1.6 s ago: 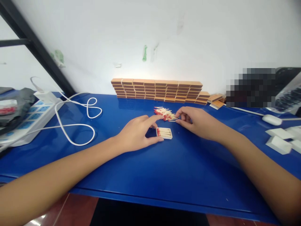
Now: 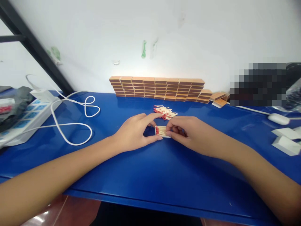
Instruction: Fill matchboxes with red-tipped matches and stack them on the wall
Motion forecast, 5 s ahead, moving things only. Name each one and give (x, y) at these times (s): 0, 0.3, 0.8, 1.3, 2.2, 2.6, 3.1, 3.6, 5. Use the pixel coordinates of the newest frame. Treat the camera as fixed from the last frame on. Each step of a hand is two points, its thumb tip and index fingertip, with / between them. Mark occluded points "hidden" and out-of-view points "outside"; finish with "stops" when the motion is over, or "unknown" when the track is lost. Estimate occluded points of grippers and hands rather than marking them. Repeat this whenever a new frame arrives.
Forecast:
white matchbox tray full of matches: (162, 131) (163, 133) (163, 133) (163, 133) (163, 133) (163, 131) (161, 125) (154, 110) (155, 114)
orange matchbox sleeve: (218, 96) (218, 96) (218, 96) (218, 96) (216, 94) (216, 94) (231, 88) (177, 100) (173, 102)
left hand: (161, 138)/(163, 117) (162, 140)/(165, 118) (163, 141)/(165, 118) (162, 141)/(165, 118) (161, 143)/(160, 128) (160, 139)/(159, 129) (159, 132)/(155, 125) (153, 117)/(149, 111) (156, 121)/(152, 114)
right hand: (170, 132)/(170, 136) (168, 131)/(169, 134) (164, 132)/(167, 135) (164, 132)/(168, 133) (210, 100)/(217, 94) (210, 97)/(215, 97) (229, 90)/(232, 88) (175, 103)/(178, 104) (169, 109)/(169, 102)

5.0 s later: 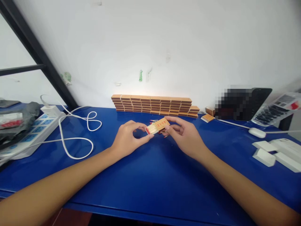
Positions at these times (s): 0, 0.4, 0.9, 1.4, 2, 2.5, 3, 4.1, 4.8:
orange matchbox sleeve: (161, 124) (161, 126) (153, 133) (166, 124) (195, 105) stops
white matchbox tray: (288, 162) (288, 162) (288, 162) (288, 162) (288, 162) hidden hidden hidden (277, 159)
white matchbox tray: (265, 146) (265, 146) (265, 146) (265, 146) (265, 146) (265, 146) hidden (247, 134) (232, 133)
left hand: (152, 136)/(149, 129) (155, 139)/(151, 130) (156, 144)/(151, 127) (155, 141)/(156, 126) (152, 139)/(155, 132) (153, 142)/(157, 137) (154, 144)/(157, 142) (154, 144)/(156, 143) (154, 145)/(156, 146)
right hand: (163, 126)/(163, 118) (162, 129)/(161, 119) (157, 137)/(152, 125) (170, 121)/(172, 119) (197, 110)/(197, 110) unknown

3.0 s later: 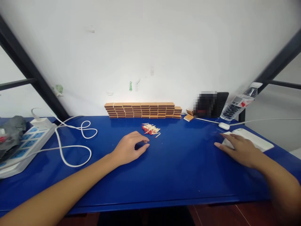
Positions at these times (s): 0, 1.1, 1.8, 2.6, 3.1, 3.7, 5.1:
white matchbox tray: hidden hidden (238, 145) (145, 133) (148, 135) (148, 135) (147, 141)
white matchbox tray: hidden (217, 129) (206, 129) stops
left hand: (148, 145)/(150, 143) (147, 145)/(149, 144) (147, 146)/(149, 147) (146, 140)/(145, 134) (145, 141)/(145, 134) (145, 141)/(145, 135) (149, 147)/(149, 139)
right hand: (217, 141)/(220, 136) (216, 130)/(223, 130) (229, 144)/(232, 141) (151, 136)/(151, 130) (162, 127)/(161, 125) (160, 130)/(162, 132) (151, 144)/(153, 146)

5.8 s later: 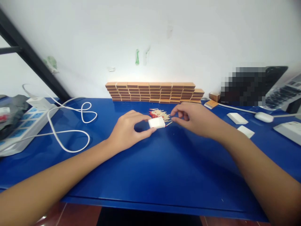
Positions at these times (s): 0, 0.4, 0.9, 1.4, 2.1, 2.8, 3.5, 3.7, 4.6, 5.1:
white matchbox tray: (157, 123) (159, 132) (159, 129) (158, 130) (158, 129) (157, 129) (160, 130) (159, 131) stops
red-tipped match: (168, 124) (169, 123) (159, 124) hidden hidden hidden hidden hidden hidden hidden
red-tipped match: hidden hidden hidden (166, 119) (166, 121) (157, 129) hidden hidden hidden hidden
left hand: (154, 128)/(153, 120) (156, 137)/(157, 130) (154, 135)/(155, 125) (155, 135)/(155, 126) (155, 134)/(155, 124) (154, 135)/(156, 123) (155, 136)/(156, 121) (155, 136)/(157, 122) stops
right hand: (173, 118)/(173, 118) (171, 123)/(172, 123) (164, 123)/(165, 127) (169, 119)/(169, 119) (169, 120)/(171, 122) (163, 130)/(162, 132) (170, 122)/(172, 125) (169, 122)/(170, 124) (167, 122)/(169, 124) (167, 124)/(169, 126)

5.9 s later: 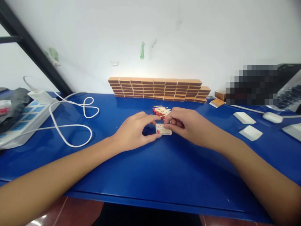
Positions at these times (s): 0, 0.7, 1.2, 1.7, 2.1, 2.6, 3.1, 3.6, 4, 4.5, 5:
red-tipped match: hidden (171, 125) (169, 124) (167, 122) (166, 121) (167, 123) (160, 127) hidden hidden hidden hidden
right hand: (166, 125)/(168, 128) (179, 119)/(175, 117) (170, 120)/(177, 122) (176, 123)/(175, 125) (171, 120)/(173, 124) (170, 121)/(173, 125) (163, 127)/(165, 130) (171, 118)/(169, 119) (173, 117)/(174, 120) (169, 120)/(171, 123) (171, 117)/(174, 121)

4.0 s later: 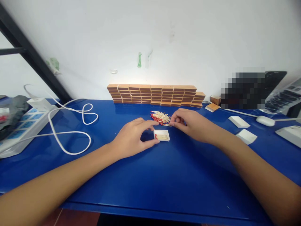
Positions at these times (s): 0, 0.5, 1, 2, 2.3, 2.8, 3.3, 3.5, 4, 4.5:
red-tipped match: (167, 125) (165, 127) (168, 127) (166, 124) (159, 133) hidden hidden hidden hidden hidden
red-tipped match: hidden hidden hidden hidden hidden (169, 124) (165, 127) (165, 125) (161, 130) hidden
right hand: (171, 123)/(172, 126) (167, 126)/(169, 129) (169, 123)/(172, 127) (169, 123)/(172, 127) (163, 132)/(164, 136) (175, 122)/(176, 123) (169, 124)/(171, 129) (167, 125)/(168, 127) (166, 127)/(168, 131) (167, 120)/(168, 123)

